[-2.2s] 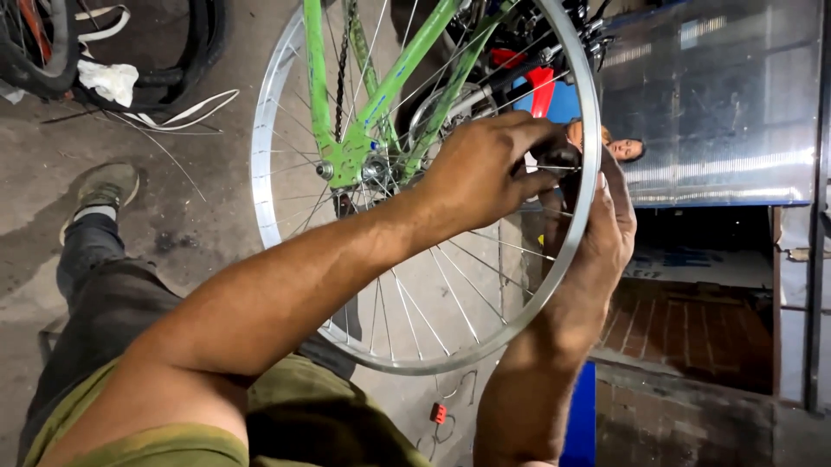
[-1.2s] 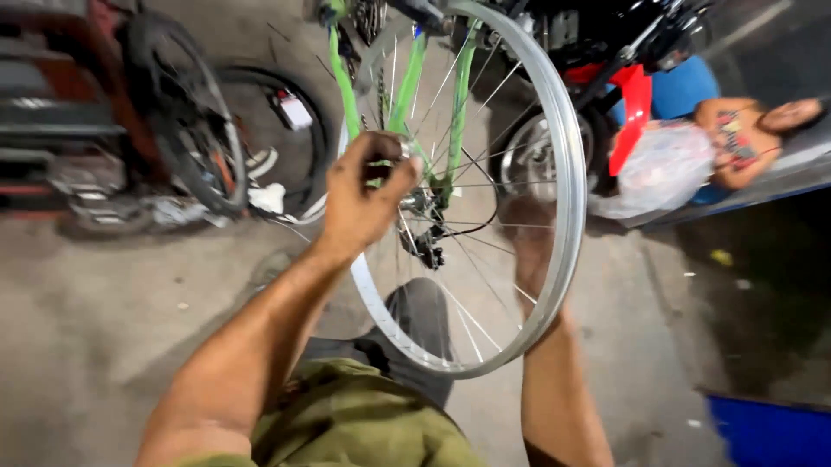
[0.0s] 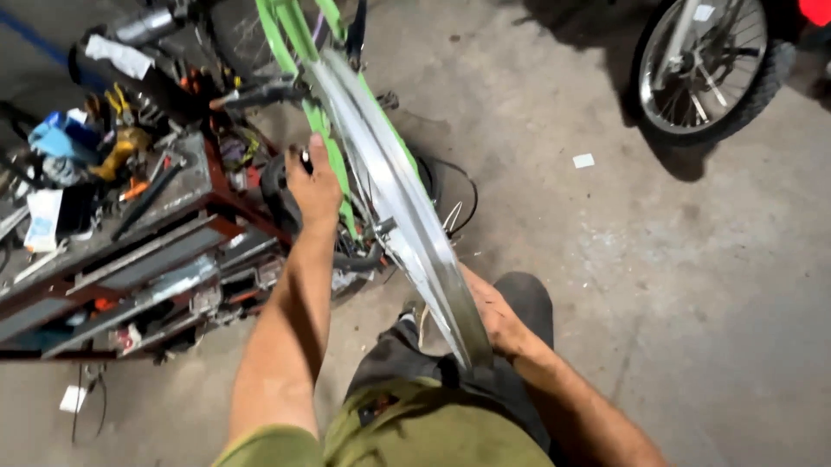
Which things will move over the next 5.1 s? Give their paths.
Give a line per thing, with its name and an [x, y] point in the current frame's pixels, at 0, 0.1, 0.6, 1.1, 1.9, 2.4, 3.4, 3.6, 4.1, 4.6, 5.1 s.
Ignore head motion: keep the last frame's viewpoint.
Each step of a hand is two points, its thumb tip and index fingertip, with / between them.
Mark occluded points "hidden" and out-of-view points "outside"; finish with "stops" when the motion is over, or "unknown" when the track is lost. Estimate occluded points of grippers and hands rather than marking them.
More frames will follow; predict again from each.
silver spoked bicycle wheel without tire: [396, 218] [398, 211] [398, 209] [387, 217] [371, 217] [359, 221] [373, 218] [368, 221] [379, 209] [409, 191] [415, 205]
small round metal spoke wrench: [305, 158] [307, 151] [308, 152] [302, 152] hidden hidden hidden hidden hidden hidden [326, 151]
left hand: [317, 132]/[307, 140] [318, 135]/[309, 144] [315, 133]/[317, 149] [315, 132]/[300, 140] [336, 138]/[328, 144] [301, 184]/[294, 185] [311, 141]/[302, 140] [305, 148]/[296, 147] [289, 151]/[300, 141] [317, 144]/[310, 143] [331, 132]/[326, 137]
right hand: [452, 291]/[430, 267] [462, 286]/[432, 266] [444, 319]/[444, 279] [437, 325]/[422, 310] [427, 291]/[415, 320] [429, 297]/[418, 305] [429, 307]/[423, 305] [434, 316]/[428, 301] [459, 276]/[461, 271] [418, 318]/[445, 232] [464, 354]/[468, 351]

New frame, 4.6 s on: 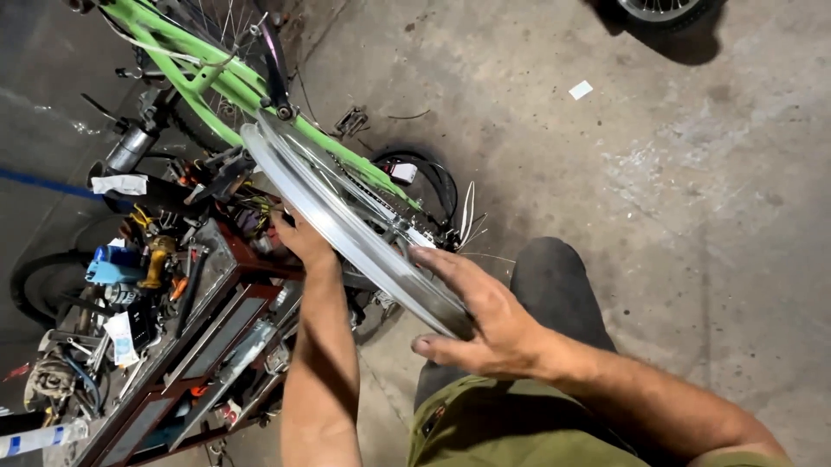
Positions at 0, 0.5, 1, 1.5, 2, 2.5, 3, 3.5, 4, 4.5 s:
silver spoked bicycle wheel without tire: [364, 231] [402, 225] [351, 252] [356, 254] [376, 278] [372, 254] [389, 246] [357, 252] [347, 250] [346, 251]
small round metal spoke wrench: hidden [307, 204] [313, 200] [348, 244] [349, 248] [325, 261] [357, 272] [354, 260] [360, 271] [357, 273]
left hand: [295, 204]/[291, 204] [302, 188]/[304, 191] [312, 184]/[319, 192] [359, 231]/[350, 247] [366, 230]/[357, 237] [341, 239]/[336, 265] [377, 250]/[365, 275] [343, 274]/[362, 262] [378, 283]/[350, 267] [367, 281]/[351, 270]
right hand: [416, 348]/[414, 254] [498, 351]/[502, 346] [403, 261]/[400, 180] [389, 206]/[372, 204] [349, 252]/[345, 256] [428, 357]/[417, 314] [482, 363]/[474, 327] [444, 336]/[438, 237] [417, 303]/[414, 262] [402, 294]/[407, 251]

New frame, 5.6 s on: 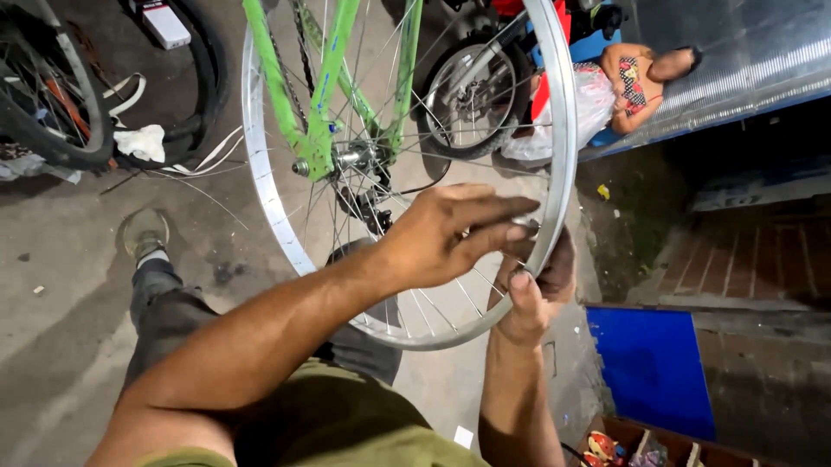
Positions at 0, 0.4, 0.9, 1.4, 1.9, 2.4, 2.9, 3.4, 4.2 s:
small round metal spoke wrench: [525, 226] [516, 221] [514, 128] [527, 125] [520, 139] [519, 149] [517, 158] [516, 160] [513, 169]
left hand: [522, 230]/[537, 204] [520, 248]/[535, 198] [521, 158]/[527, 89] [525, 127]/[528, 104] [518, 131]/[526, 109] [522, 177]/[526, 129] [515, 190]/[517, 144] [517, 187]/[530, 135] [519, 192]/[530, 141]
right hand: [519, 277]/[558, 218] [575, 216]/[573, 125] [534, 195]/[537, 108] [530, 195]/[568, 109] [542, 194]/[569, 132] [537, 207]/[568, 123] [491, 297]/[545, 240] [539, 254]/[576, 170] [518, 216]/[560, 137]

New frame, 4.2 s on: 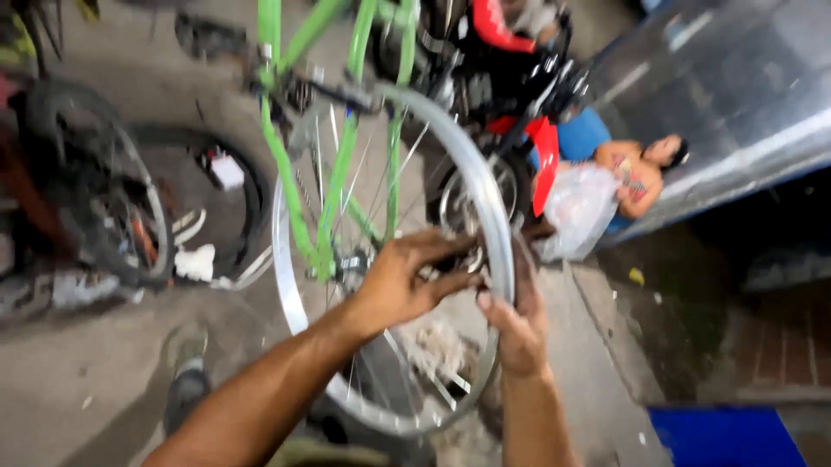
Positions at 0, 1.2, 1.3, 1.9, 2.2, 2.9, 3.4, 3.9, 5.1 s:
small round metal spoke wrench: [470, 259] [482, 264] [479, 259] [460, 243] [465, 255] [478, 247] [477, 249] stops
left hand: [477, 277]/[480, 237] [481, 271]/[489, 247] [479, 250]/[486, 234] [473, 269]/[466, 224] [473, 275]/[471, 235] [476, 263]/[485, 239] [473, 255]/[487, 237] [490, 292]/[486, 230] [484, 271]/[485, 250]
right hand: [484, 297]/[513, 232] [490, 298]/[512, 246] [490, 294]/[513, 247] [472, 232]/[482, 165] [481, 311]/[508, 232] [479, 314]/[510, 232] [483, 315]/[506, 243] [491, 253]/[510, 186] [492, 330]/[520, 259]

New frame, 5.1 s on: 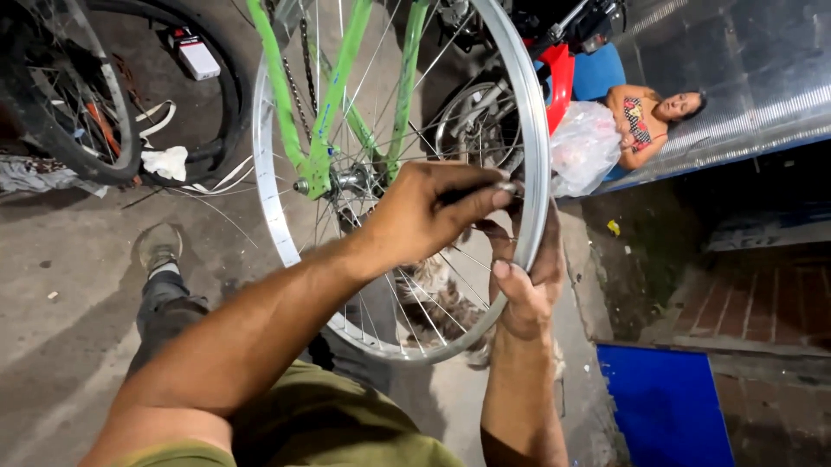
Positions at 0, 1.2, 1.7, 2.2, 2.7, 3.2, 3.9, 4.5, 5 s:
small round metal spoke wrench: [506, 188] [487, 143] [498, 194] [505, 196] [508, 203] [488, 269] [505, 216] [496, 216] [481, 245]
left hand: [512, 206]/[514, 183] [495, 172]/[489, 120] [503, 223]/[509, 178] [508, 210]/[523, 182] [508, 196]/[525, 176] [494, 297]/[506, 260] [502, 237]/[517, 203] [488, 215]/[496, 205] [476, 275]/[496, 225]
right hand: [501, 270]/[541, 197] [505, 216]/[517, 155] [498, 255]/[543, 173] [502, 266]/[547, 194] [503, 269]/[540, 201] [524, 248]/[543, 178] [511, 262]/[533, 196] [503, 262]/[523, 205] [508, 227]/[495, 154]

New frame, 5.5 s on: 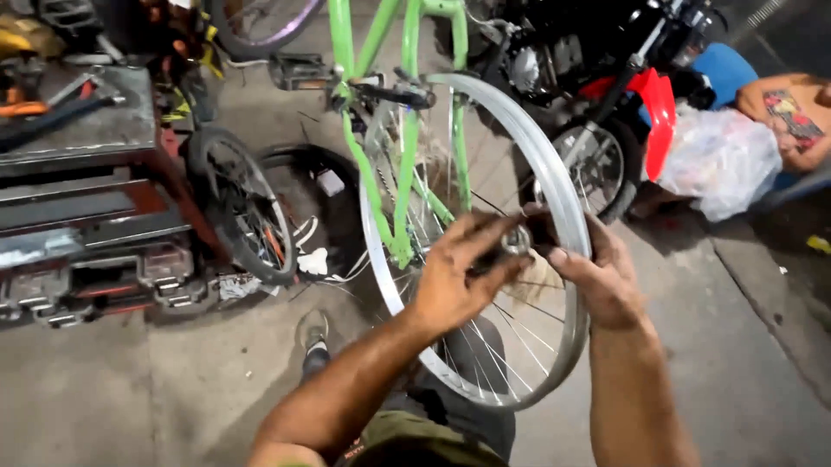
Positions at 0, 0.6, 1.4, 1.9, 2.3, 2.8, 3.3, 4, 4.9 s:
silver spoked bicycle wheel without tire: [465, 244] [463, 241] [463, 248] [463, 249] [462, 245] [468, 249] [506, 244] [486, 242] [464, 240]
small round metal spoke wrench: [515, 240] [535, 213] [545, 232] [547, 262] [532, 276] [541, 233] [517, 248] [539, 264] [531, 221]
left hand: [524, 263]/[518, 217] [548, 235]/[528, 203] [552, 236]/[559, 213] [559, 246]/[559, 246] [547, 302]/[539, 259] [550, 252]/[543, 216] [525, 224]/[526, 238] [562, 304]/[551, 258] [542, 245]/[534, 200]
right hand: [538, 253]/[544, 202] [557, 259]/[559, 216] [548, 267]/[571, 213] [542, 300]/[568, 228] [543, 250]/[538, 217] [539, 276]/[548, 231] [530, 285]/[558, 223] [530, 307]/[546, 240] [552, 275]/[551, 214]

